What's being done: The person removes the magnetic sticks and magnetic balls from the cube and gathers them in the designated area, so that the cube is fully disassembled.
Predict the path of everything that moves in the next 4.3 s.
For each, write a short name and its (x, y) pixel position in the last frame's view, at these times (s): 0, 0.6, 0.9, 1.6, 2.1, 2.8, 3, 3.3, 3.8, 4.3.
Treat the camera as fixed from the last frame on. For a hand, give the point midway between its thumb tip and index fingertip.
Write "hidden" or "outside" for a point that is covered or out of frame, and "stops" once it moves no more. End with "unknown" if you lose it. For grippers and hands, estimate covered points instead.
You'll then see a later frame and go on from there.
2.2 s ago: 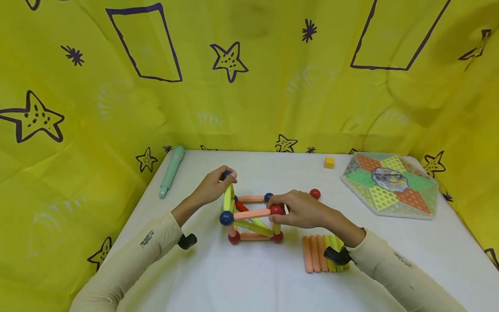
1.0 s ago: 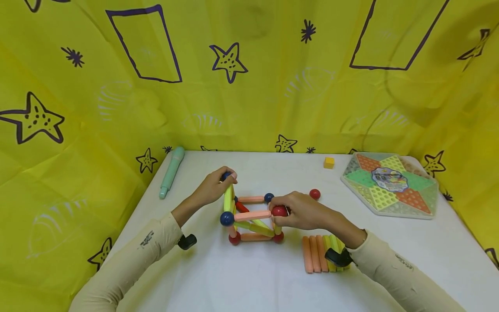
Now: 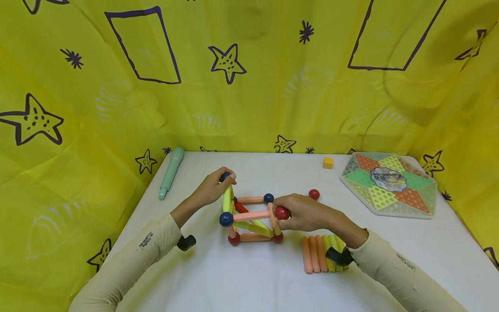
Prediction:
red magnetic ball: (282, 213) (283, 212) (283, 212) (283, 212) (284, 212) (286, 212) (286, 211) (292, 209) (317, 193) (330, 190)
right hand: (283, 222) (284, 221) (284, 221) (283, 220) (282, 220) (281, 222) (281, 221) (284, 216) (315, 189) (330, 193)

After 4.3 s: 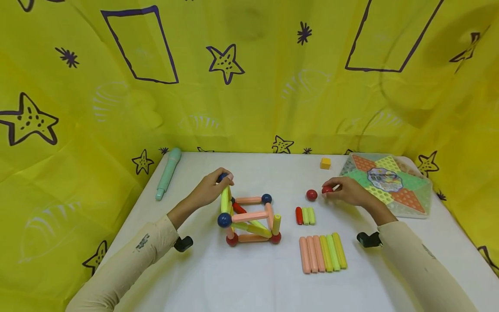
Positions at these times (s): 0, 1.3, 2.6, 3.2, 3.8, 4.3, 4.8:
long yellow magnetic stick: (277, 224) (277, 224) (322, 216) (353, 249) (346, 249) stops
right hand: (328, 193) (294, 218) (321, 219) (351, 243) (351, 237) (285, 213) (240, 216)

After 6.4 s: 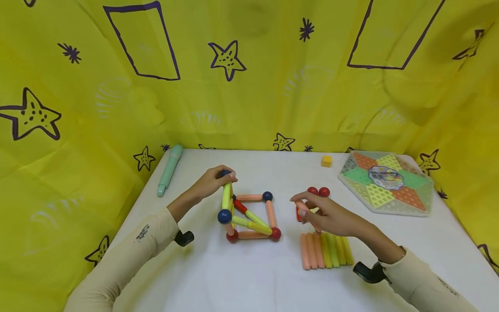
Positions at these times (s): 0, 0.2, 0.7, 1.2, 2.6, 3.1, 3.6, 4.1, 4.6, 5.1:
long pink magnetic stick: (309, 216) (328, 219) (357, 232) (359, 246) (350, 239) stops
long yellow magnetic stick: (260, 228) (260, 228) (260, 228) (260, 228) (258, 226) (257, 223) (257, 223) (258, 223) (264, 218) (275, 218)
right hand: (299, 209) (320, 212) (354, 227) (357, 237) (258, 226) (250, 228) (250, 228) (252, 228) (263, 225) (277, 229)

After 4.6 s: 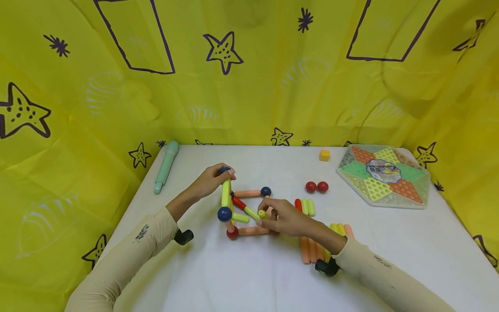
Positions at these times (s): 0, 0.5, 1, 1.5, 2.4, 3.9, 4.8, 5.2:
long yellow magnetic stick: (264, 214) (274, 214) (277, 211) (285, 207) (370, 232) (356, 248) stops
short yellow-green magnetic stick: (241, 218) (241, 218) (241, 218) (241, 218) (241, 218) (241, 218) (247, 219) (264, 210)
right hand: (262, 221) (276, 225) (277, 221) (282, 219) (360, 219) (263, 216) (241, 219) (263, 211)

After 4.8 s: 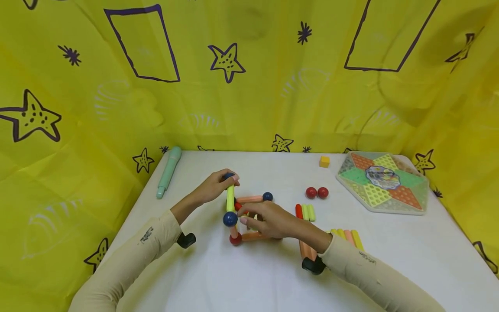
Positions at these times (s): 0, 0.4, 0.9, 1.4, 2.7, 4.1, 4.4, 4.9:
short yellow-green magnetic stick: (249, 222) (266, 213) (318, 212) (318, 213) (316, 212) hidden hidden hidden
magnetic stick-and-ball cube frame: (249, 214) (250, 215) (251, 214) (250, 214) (248, 213) (232, 212) stops
blue magnetic ball: (230, 219) (230, 219) (230, 219) (230, 219) (228, 219) (251, 210) (251, 211) (253, 202)
left hand: (241, 179) (239, 179) (239, 179) (239, 179) (236, 179) (227, 207) stops
right hand: (243, 222) (265, 215) (319, 213) (319, 216) (279, 225) (264, 185) (262, 191) (260, 188)

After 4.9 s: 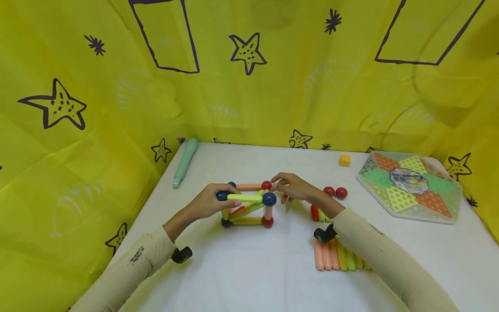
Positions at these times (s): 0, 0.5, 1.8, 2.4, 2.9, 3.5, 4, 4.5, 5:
blue magnetic ball: (269, 199) (274, 199) (277, 198) (278, 198) (278, 197) (280, 196) (282, 194) (285, 194) (317, 180)
left hand: (244, 201) (250, 200) stops
right hand: (276, 185) (287, 197) (274, 204) (276, 205) (276, 203) (276, 203) (275, 201) (279, 198) (316, 180)

